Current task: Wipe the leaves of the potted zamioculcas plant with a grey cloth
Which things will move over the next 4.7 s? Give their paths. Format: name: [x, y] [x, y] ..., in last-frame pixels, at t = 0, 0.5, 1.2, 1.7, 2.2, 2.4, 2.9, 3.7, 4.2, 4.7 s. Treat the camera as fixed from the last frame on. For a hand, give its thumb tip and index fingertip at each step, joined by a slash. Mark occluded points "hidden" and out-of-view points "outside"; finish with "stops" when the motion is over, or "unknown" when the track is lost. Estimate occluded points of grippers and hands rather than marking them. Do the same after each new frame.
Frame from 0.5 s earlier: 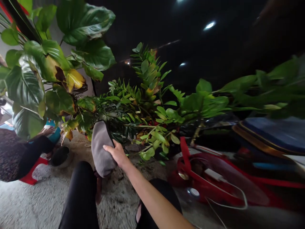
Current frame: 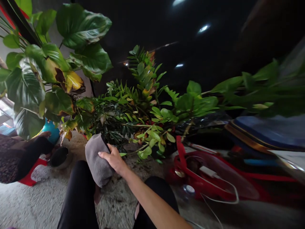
grey cloth: [99, 159] [99, 164] [98, 145] [110, 150] [113, 148] [111, 148] [100, 136] [107, 137] [98, 144] [99, 155]
right hand: [99, 153]/[98, 149] [98, 157]/[98, 153] [116, 131]/[121, 125] [112, 137]/[111, 139] [114, 140]/[115, 137] [111, 139]/[112, 137] [124, 127]/[131, 123] [113, 137]/[114, 131] unknown

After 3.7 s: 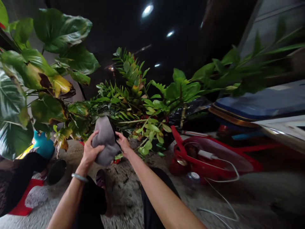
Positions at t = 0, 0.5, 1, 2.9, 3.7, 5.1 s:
grey cloth: [105, 140] [98, 150] [101, 161] [108, 153] [88, 139] [102, 125]
left hand: [104, 145]/[99, 131] [95, 152]/[85, 139] [101, 166]/[93, 148] [104, 154]/[105, 136] [90, 147]/[85, 136] [101, 131]/[97, 116]

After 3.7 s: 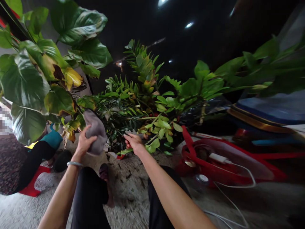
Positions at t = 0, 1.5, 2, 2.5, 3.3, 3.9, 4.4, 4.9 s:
grey cloth: [95, 132] [111, 119] [119, 129] [116, 129] [117, 153] [111, 161] [104, 160] [103, 148]
left hand: [97, 140]/[93, 129] [110, 125]/[107, 110] [115, 132]/[117, 117] [114, 133]/[114, 117] [113, 158]/[119, 144] [106, 160]/[110, 145] [101, 162]/[103, 148] [103, 147]/[101, 134]

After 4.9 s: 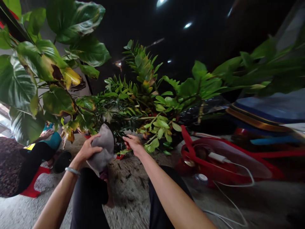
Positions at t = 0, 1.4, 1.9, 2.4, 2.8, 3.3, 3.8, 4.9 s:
grey cloth: [102, 148] [108, 116] [113, 119] [118, 131] [115, 153] [118, 152] [118, 148] hidden
left hand: [102, 147]/[100, 135] [106, 121]/[101, 107] [112, 123]/[109, 108] [115, 132]/[115, 117] [112, 150]/[116, 136] [116, 152]/[121, 138] [118, 146]/[120, 133] unknown

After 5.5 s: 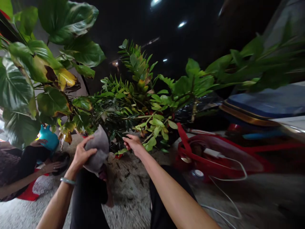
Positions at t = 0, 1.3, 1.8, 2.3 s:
grey cloth: [98, 149] [106, 114] [112, 125] [111, 134]
left hand: [95, 147]/[93, 136] [104, 121]/[99, 109] [110, 128]/[107, 115] [108, 136]/[107, 122]

